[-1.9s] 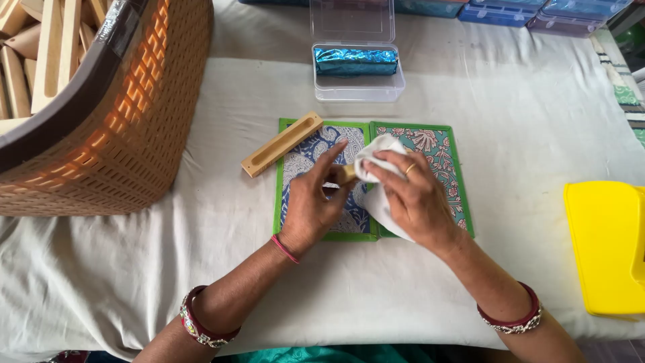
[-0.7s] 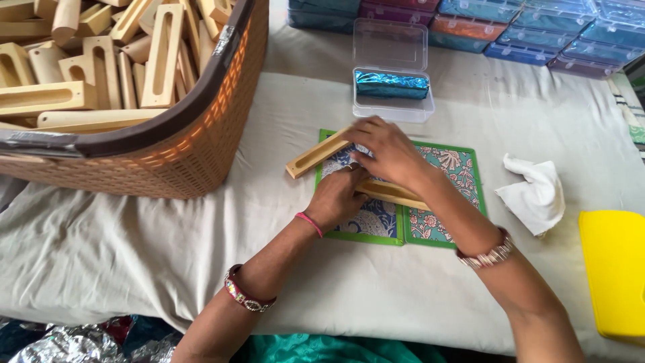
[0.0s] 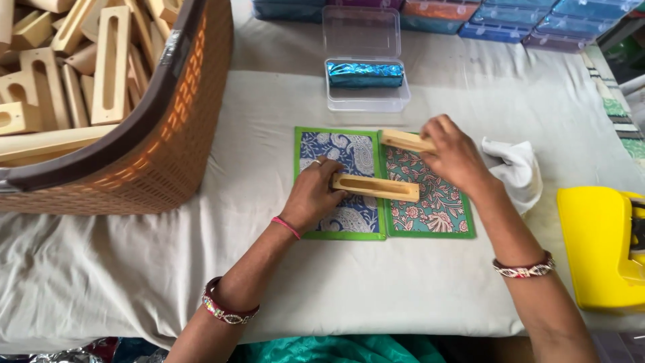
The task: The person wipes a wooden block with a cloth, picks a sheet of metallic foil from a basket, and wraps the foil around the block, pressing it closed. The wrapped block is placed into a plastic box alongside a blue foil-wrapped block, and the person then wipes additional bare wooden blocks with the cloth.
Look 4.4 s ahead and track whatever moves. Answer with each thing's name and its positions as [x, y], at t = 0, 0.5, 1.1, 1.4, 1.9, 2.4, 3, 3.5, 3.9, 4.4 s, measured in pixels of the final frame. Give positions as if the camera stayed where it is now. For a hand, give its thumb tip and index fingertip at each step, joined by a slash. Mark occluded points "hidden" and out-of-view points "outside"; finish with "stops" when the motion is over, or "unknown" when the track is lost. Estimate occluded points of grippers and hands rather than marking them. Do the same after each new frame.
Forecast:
grooved wooden block (base half): [376, 188] [377, 187] [373, 189] [372, 189] [373, 189] [380, 166] [381, 157] stops
grooved wooden block (lid half with two holes): [413, 142] [429, 156] [377, 180] [376, 179] [376, 180] [382, 157] [382, 147] stops
left hand: [345, 194]/[341, 167] [342, 194]/[340, 156] [339, 192]/[338, 151] [340, 192]/[339, 154] [340, 192]/[343, 165] [334, 173]/[327, 139] [333, 169]/[331, 140] stops
right hand: [420, 158]/[422, 135] [438, 174]/[440, 152] [390, 197]/[388, 171] [388, 199]/[383, 172] [389, 201]/[382, 171] [396, 177]/[390, 149] [411, 171]/[414, 131] [413, 168]/[413, 138] stops

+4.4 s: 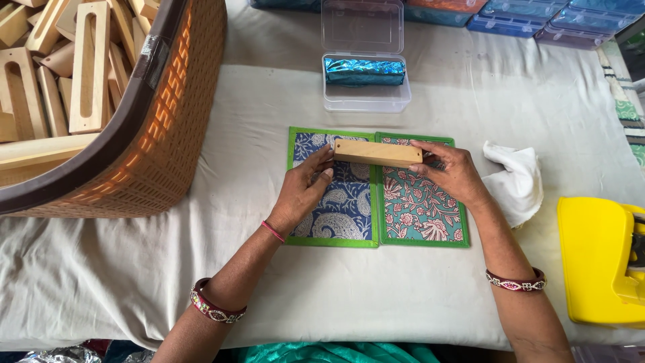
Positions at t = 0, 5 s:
grooved wooden block (base half): [378, 159] [357, 160]
left hand: [329, 172]/[327, 145] outside

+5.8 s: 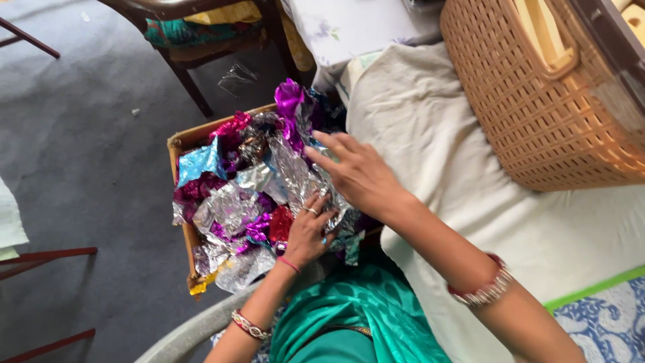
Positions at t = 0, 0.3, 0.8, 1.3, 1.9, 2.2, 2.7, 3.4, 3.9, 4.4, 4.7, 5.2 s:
purple and silver foil sheet: [292, 113] [295, 112] [400, 102] [448, 136] [545, 237] [579, 296] outside outside outside outside outside outside
blue and silver foil sheet: [302, 182] [305, 179] [276, 163] [257, 165] hidden hidden hidden hidden hidden hidden hidden hidden
left hand: [335, 232]/[336, 211] [340, 232]/[340, 211] [312, 234]/[322, 201] [361, 164]/[357, 120] [310, 176]/[311, 155] [411, 195]/[419, 178] [642, 289]/[634, 289] outside [631, 340]/outside [637, 360]/outside outside outside
right hand: [337, 176]/[313, 153] [328, 147]/[323, 144] [419, 138]/[428, 122] [462, 161]/[477, 136] [575, 265]/[590, 249] [610, 322]/[628, 303] outside outside outside outside outside outside

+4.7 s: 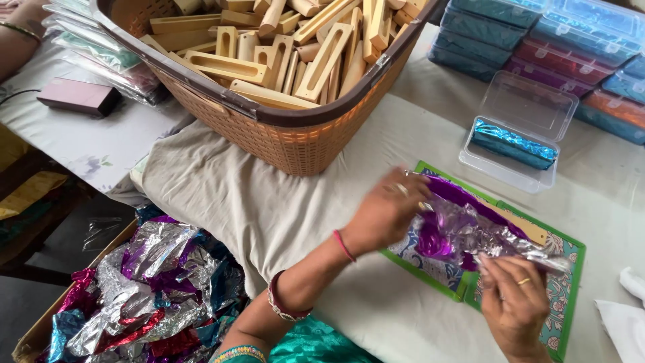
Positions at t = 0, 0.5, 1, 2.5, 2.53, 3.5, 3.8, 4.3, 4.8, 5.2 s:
purple and silver foil sheet: [474, 230] [440, 222] [447, 232] [455, 253] [455, 253] [454, 243] [462, 243] [460, 242] [461, 243] [465, 243]
left hand: [418, 212]/[426, 207] [391, 184]/[396, 180] [392, 188]/[398, 190] [427, 253]/[433, 253] [427, 253]/[432, 253] [436, 257]/[428, 249] [443, 257]/[439, 251] [438, 273]/[434, 259] [426, 265]/[422, 257] [440, 259]/[432, 243]
right hand: [482, 267]/[483, 255] [512, 258]/[509, 251] [526, 263]/[519, 253] [447, 290]/[457, 285] [447, 289]/[458, 285] [456, 274]/[466, 262] [442, 282]/[459, 275] [455, 273]/[459, 271] [473, 267]/[472, 267] [472, 266]/[487, 239]

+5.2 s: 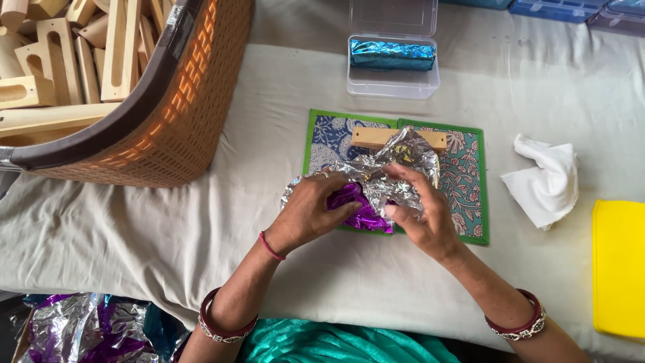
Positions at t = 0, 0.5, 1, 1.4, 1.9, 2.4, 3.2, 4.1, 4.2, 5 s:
grooved wooden block (base half): [397, 146] [397, 146] [397, 146] [397, 146] [397, 146] [397, 146] [397, 146] [384, 151] [400, 147] [514, 127]
grooved wooden block (lid half with two holes): [397, 137] [397, 137] [397, 137] [397, 137] [397, 137] [397, 137] [397, 137] [386, 142] [401, 138] [520, 119]
purple and silver foil sheet: [373, 182] [377, 188] [390, 187] [416, 182] [404, 212] [402, 217] [408, 250] [393, 235] [391, 233] [387, 220]
left hand: [358, 207]/[346, 194] [331, 213]/[338, 207] [341, 254]/[344, 254] [349, 250]/[348, 240] [377, 183]/[354, 136] [357, 181]/[348, 131] [371, 208]/[360, 171] [357, 189]/[357, 168] [357, 185]/[352, 171] [347, 160]/[330, 166]
right hand: [384, 204]/[391, 170] [424, 198]/[409, 182] [476, 180]/[468, 152] [505, 161]/[493, 142] [482, 178]/[457, 161] [470, 177]/[450, 162] [437, 187]/[440, 165] [411, 154]/[401, 126] [421, 152]/[416, 124] [426, 175]/[432, 145]

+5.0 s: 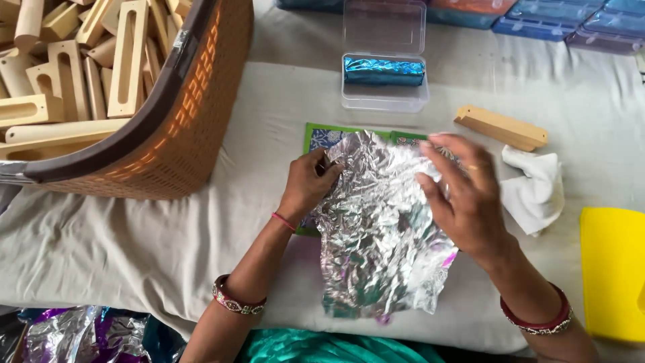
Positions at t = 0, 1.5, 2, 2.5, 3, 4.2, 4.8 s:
purple and silver foil sheet: [383, 224] [396, 209] stops
left hand: [343, 166]/[327, 172] [365, 192]/[365, 159] stops
right hand: [418, 176]/[423, 147] [429, 186]/[446, 153] [355, 242]/[369, 191] [439, 246]/[463, 205] [379, 168]/[392, 136] [497, 132]/[499, 111] [503, 130]/[511, 99]

